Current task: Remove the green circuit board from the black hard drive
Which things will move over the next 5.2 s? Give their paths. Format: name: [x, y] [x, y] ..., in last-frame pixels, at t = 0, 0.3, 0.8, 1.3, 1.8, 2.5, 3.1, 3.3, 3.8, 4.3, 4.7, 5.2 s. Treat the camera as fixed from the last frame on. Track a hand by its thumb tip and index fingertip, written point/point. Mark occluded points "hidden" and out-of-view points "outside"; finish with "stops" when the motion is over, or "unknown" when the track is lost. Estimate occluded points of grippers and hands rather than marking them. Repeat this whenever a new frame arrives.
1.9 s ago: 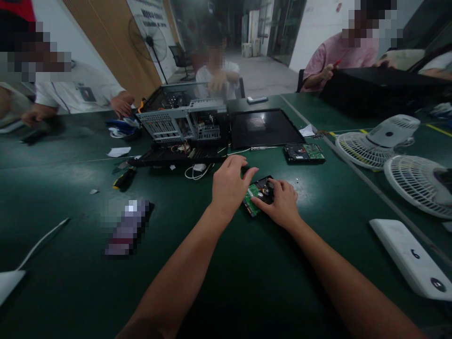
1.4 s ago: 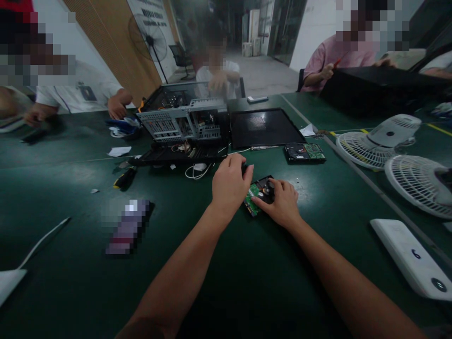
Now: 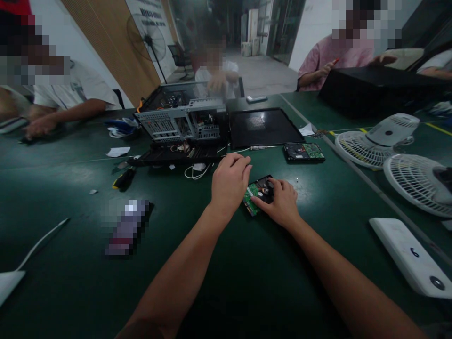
black hard drive with green circuit board: [259, 195] [260, 195] [260, 196] [261, 195] [264, 197] [259, 199] [259, 199] [259, 199] [259, 199] [259, 199] [263, 196] [273, 200]
dark green-handled screwdriver: [244, 171] [244, 171] [244, 170] [246, 170] [248, 170] [246, 169] [247, 168] [250, 169] [252, 170] [252, 170] [255, 173] [260, 173]
left hand: [249, 166]/[253, 160] [252, 166]/[254, 160] [252, 167]/[247, 164] [248, 168]/[253, 159] [252, 171]/[256, 165] [249, 172]/[255, 165] [251, 171]/[257, 164] [253, 172]/[259, 165] [254, 173]/[260, 166] [254, 173]/[260, 166] [259, 174]/[262, 170] [265, 177]/[269, 160]
right hand: [256, 197]/[268, 179] [255, 197]/[269, 179] [255, 196]/[269, 179] [256, 197]/[270, 177] [260, 191]/[270, 177] [299, 179]/[300, 180] [299, 179]/[300, 182] [299, 179]/[299, 182] [258, 186]/[257, 189] [260, 185]/[259, 187] [276, 186]/[277, 179] [271, 194]/[273, 177]

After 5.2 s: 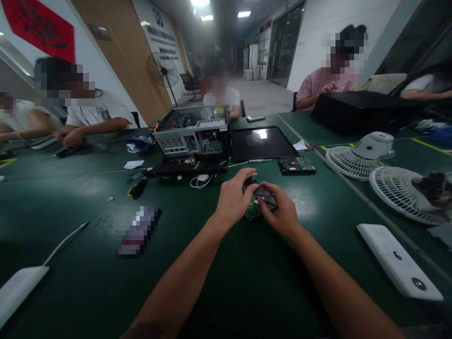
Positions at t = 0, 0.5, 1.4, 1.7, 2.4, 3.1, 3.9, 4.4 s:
black hard drive with green circuit board: [262, 202] [260, 203] [252, 210] stops
dark green-handled screwdriver: [251, 181] [294, 183] [297, 187] [292, 185] [253, 179] [250, 184] [247, 185] [245, 185]
left hand: [255, 184]/[258, 170] [255, 229]/[245, 195] [248, 227]/[245, 202] stops
right hand: [263, 199]/[264, 185] [283, 186]/[295, 177] [288, 183]/[306, 178] [282, 184]/[302, 176] [248, 183]/[248, 170] [248, 188]/[245, 179] [248, 173]/[242, 180] [246, 175]/[242, 178]

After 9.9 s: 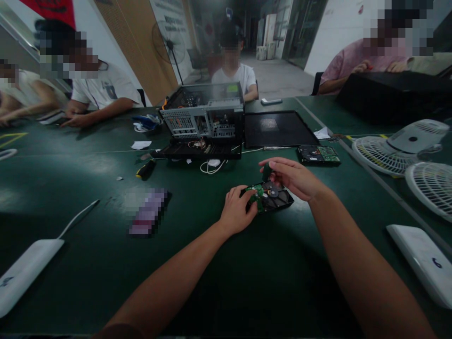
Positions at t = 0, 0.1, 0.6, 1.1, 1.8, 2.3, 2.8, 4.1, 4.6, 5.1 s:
right hand: [269, 165]/[263, 163] [269, 164]/[264, 164] [272, 163]/[266, 164] [271, 163]/[265, 162] [270, 164]/[269, 165] [271, 166]/[270, 168] [270, 165]/[267, 167] [269, 166]/[266, 169] [270, 164]/[265, 169] [270, 164]/[266, 165]

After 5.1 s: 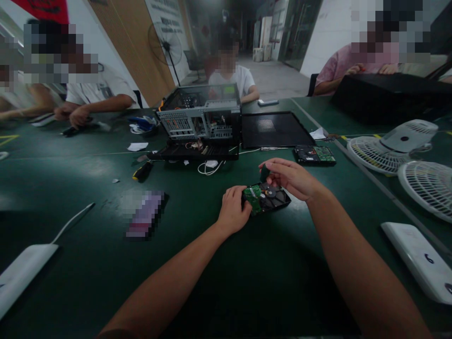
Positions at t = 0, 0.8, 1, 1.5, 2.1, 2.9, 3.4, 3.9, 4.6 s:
left hand: [247, 201]/[248, 187] [247, 201]/[248, 186] [247, 201]/[248, 187] [246, 201]/[248, 187] [247, 201]/[248, 187] [247, 201]/[248, 187] [246, 201]/[248, 187] [246, 201]/[248, 186] [241, 192]/[244, 187]
right hand: [266, 165]/[262, 165] [268, 165]/[265, 168] [266, 166]/[261, 168] [265, 166]/[262, 169] [263, 168]/[268, 171] [266, 164]/[265, 168] [260, 168]/[265, 168] [264, 174]/[264, 169] [256, 176]/[259, 168]

